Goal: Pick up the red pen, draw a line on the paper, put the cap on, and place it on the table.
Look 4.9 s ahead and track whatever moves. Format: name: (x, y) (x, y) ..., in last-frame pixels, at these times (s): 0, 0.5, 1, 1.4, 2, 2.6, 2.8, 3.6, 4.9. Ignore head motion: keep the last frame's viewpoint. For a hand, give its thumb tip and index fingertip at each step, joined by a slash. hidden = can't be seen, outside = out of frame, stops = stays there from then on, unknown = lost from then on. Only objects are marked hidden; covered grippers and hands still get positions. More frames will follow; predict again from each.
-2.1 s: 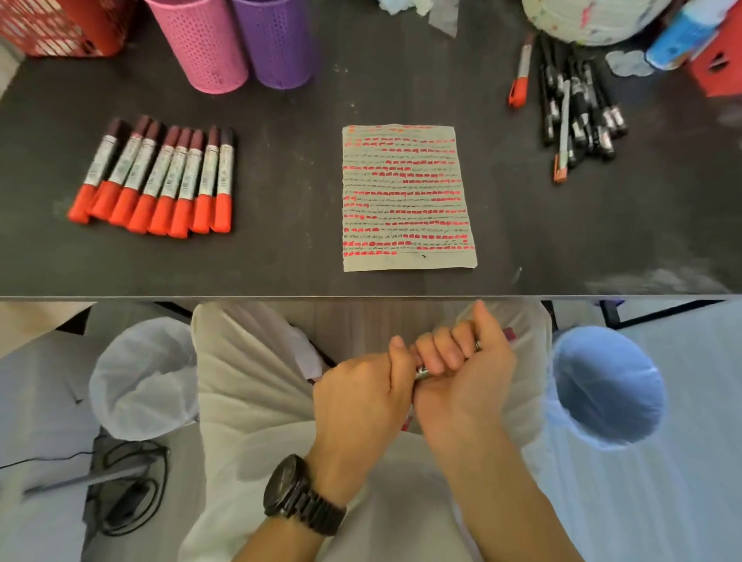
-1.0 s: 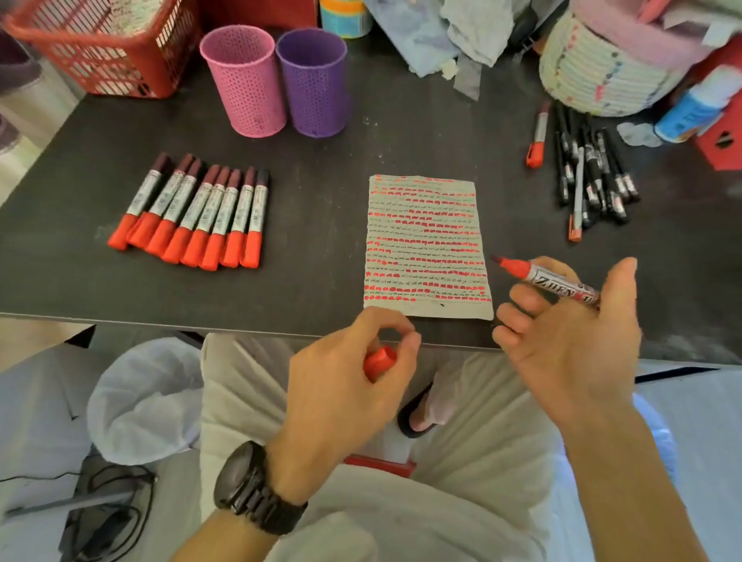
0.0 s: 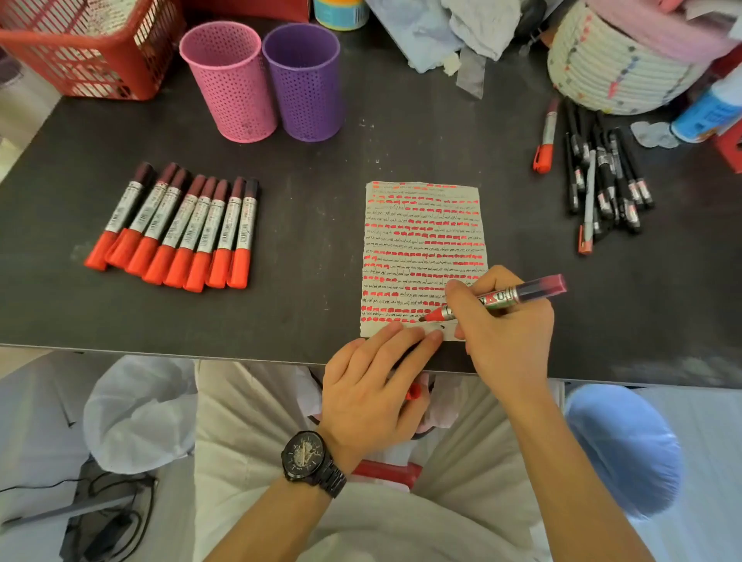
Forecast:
red marker with white label: (496, 300) (489, 302) (489, 302) (491, 303) (515, 301) (513, 335) (504, 441) (438, 472) (366, 449)
left hand: (420, 362)/(429, 326) (418, 361)/(426, 324) (416, 361)/(426, 324) (417, 362)/(426, 323) (417, 365)/(428, 324) (405, 383)/(418, 356) (389, 419)/(398, 403) (392, 467)/(385, 436) (329, 403)/(324, 332)
right hand: (454, 279)/(463, 300) (449, 279)/(453, 299) (451, 283)/(456, 296) (455, 281)/(458, 296) (469, 277)/(479, 303) (495, 303)/(475, 288) (481, 400)/(477, 394) (440, 451)/(436, 460) (388, 455)/(369, 443)

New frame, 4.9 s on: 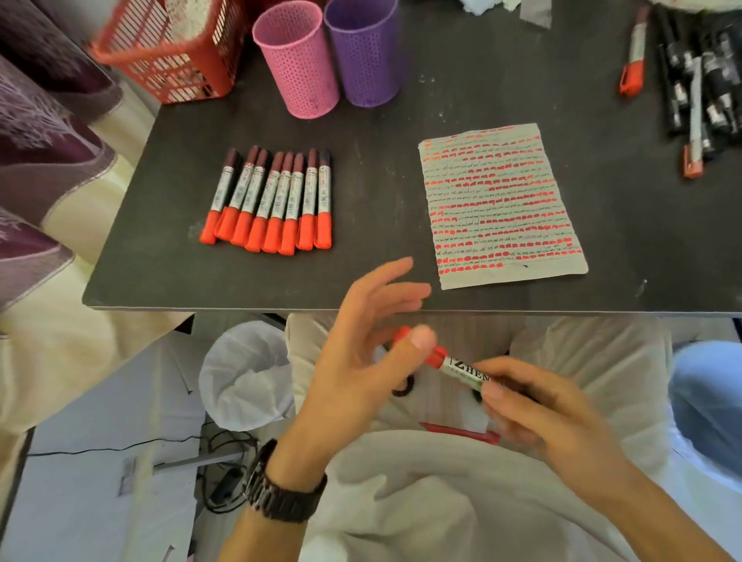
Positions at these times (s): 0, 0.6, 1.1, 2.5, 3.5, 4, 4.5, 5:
red marker with white label: (464, 372) (445, 290) (453, 283) (218, 199) (204, 202) stops
red marker with white label: (635, 51) (635, 51) (635, 51) (635, 51) (635, 51) (635, 51) (631, 54) (548, 49)
left hand: (426, 330)/(413, 270) (397, 152)/(389, 222) (440, 170)/(440, 226) (190, 211)/(198, 209) (332, 145)/(328, 132) (602, 106)/(599, 73) (637, 89)/(621, 83) (511, 97)/(531, 72)
right hand: (483, 384)/(461, 378) (468, 300)/(454, 302) (469, 273)/(461, 278) (314, 295)/(317, 246) (426, 212)/(418, 175) (616, 204)/(599, 190) (617, 204)/(601, 191) (620, 199)/(608, 190)

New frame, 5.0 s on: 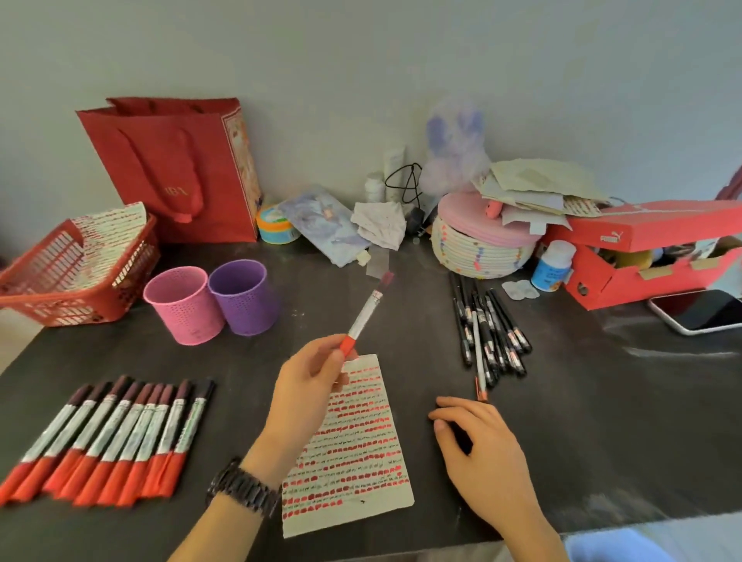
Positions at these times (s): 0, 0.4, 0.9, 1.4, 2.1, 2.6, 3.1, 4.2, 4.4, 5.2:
red marker with white label: (364, 316) (321, 454) outside outside (492, 510) (412, 454) (401, 452) (390, 462) stops
left hand: (339, 351)/(349, 337) (275, 499)/(314, 497) (309, 561)/outside outside outside (357, 557)/(359, 515) (358, 550)/(354, 500) (352, 548)/(345, 497) stops
right hand: (434, 424)/(425, 416) (414, 435)/(409, 423) (338, 558)/(345, 528) (417, 535)/outside (504, 432)/(503, 498) (417, 419)/(381, 437) (363, 438)/(378, 463) (353, 450)/(362, 468) (353, 450)/(360, 461) (357, 450)/(364, 471)

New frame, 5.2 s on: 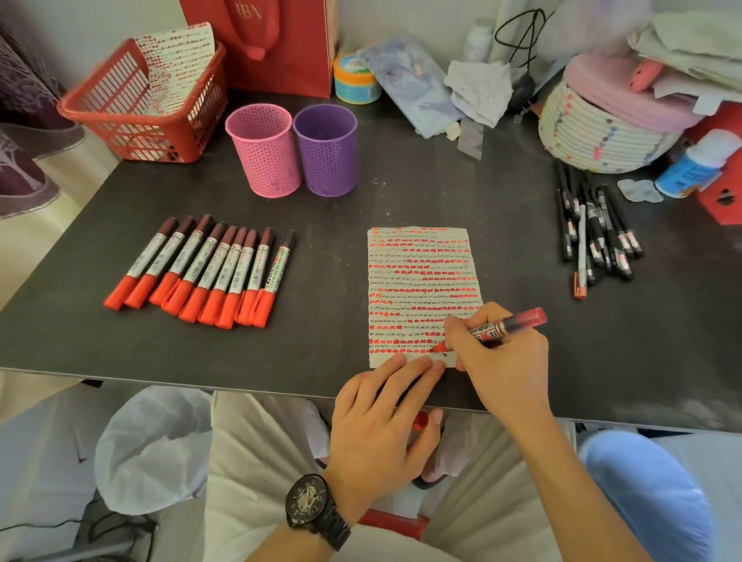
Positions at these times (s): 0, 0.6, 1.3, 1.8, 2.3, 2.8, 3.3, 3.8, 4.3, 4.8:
red marker with white label: (492, 331) (513, 328) (514, 483) (479, 499) (440, 497) (416, 501) (377, 418) (409, 390) (377, 387) (402, 344)
left hand: (432, 403)/(431, 359) (435, 405)/(435, 360) (383, 491)/(370, 476) (407, 489)/(402, 465) (411, 497)/(414, 470) (399, 488)/(398, 470) (326, 281)/(328, 336) (356, 267)/(338, 332) (345, 262)/(321, 328) (369, 347)/(390, 322)
right hand: (449, 318)/(457, 337) (470, 300)/(480, 326) (493, 451)/(504, 473) (470, 467)/(470, 498) (441, 466)/(437, 491) (431, 488)/(426, 506) (398, 408)/(367, 429) (418, 392)/(412, 405) (390, 385)/(397, 412) (414, 346)/(420, 348)

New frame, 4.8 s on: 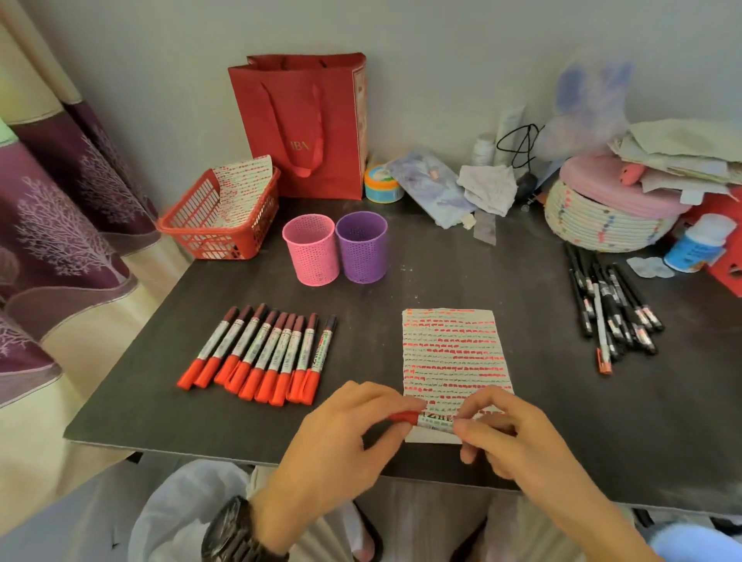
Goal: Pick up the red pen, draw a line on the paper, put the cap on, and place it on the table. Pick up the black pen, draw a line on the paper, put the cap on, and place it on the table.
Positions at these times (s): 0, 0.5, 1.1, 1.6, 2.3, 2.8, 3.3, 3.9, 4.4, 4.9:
red marker with white label: (438, 422) (370, 350) (341, 354) (327, 361) stops
slim black pen: hidden hidden hidden hidden hidden (583, 293) (573, 285) (539, 315) (534, 471) (510, 491)
slim black pen: hidden hidden hidden hidden hidden (571, 272) (561, 262) (536, 269) stops
left hand: (408, 424)/(425, 400) (358, 382)/(354, 357) (340, 374)/(331, 367) (340, 358)/(335, 316) (400, 352)/(395, 301) (427, 358)/(421, 318) (425, 357)/(422, 317) (422, 358)/(421, 319) (456, 448)/(461, 440) (469, 481)/(459, 523)
right hand: (448, 422)/(454, 424) (487, 370)/(493, 354) (499, 391)/(513, 368) (502, 389)/(512, 363) (501, 386)/(511, 357) (510, 379)/(513, 356) (563, 301)/(585, 299) (530, 325)/(525, 333) (504, 485)/(497, 464) (469, 487)/(466, 485)

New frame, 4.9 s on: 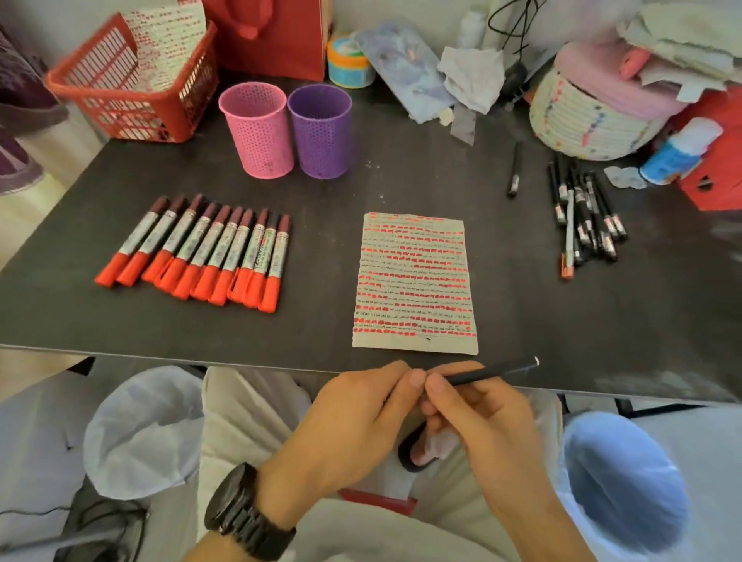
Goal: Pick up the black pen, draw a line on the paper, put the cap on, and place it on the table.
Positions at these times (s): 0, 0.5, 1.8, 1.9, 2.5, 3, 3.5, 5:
slim black pen: (470, 377) (531, 335) (483, 309) (482, 310) (480, 309) (481, 310) (482, 309) (513, 303)
left hand: (426, 372)/(412, 411) (413, 371)/(394, 377) (429, 381)/(434, 343) (428, 381)/(433, 344) (430, 379)/(433, 345) (430, 378)/(434, 345) (430, 380)/(435, 344) (372, 289)/(380, 260)
right hand: (425, 378)/(422, 376) (489, 301)/(487, 311) (435, 294)/(448, 323) (432, 296)/(446, 324) (436, 298)/(449, 326) (438, 299)/(449, 325) (438, 298)/(450, 326) (486, 297)/(464, 298)

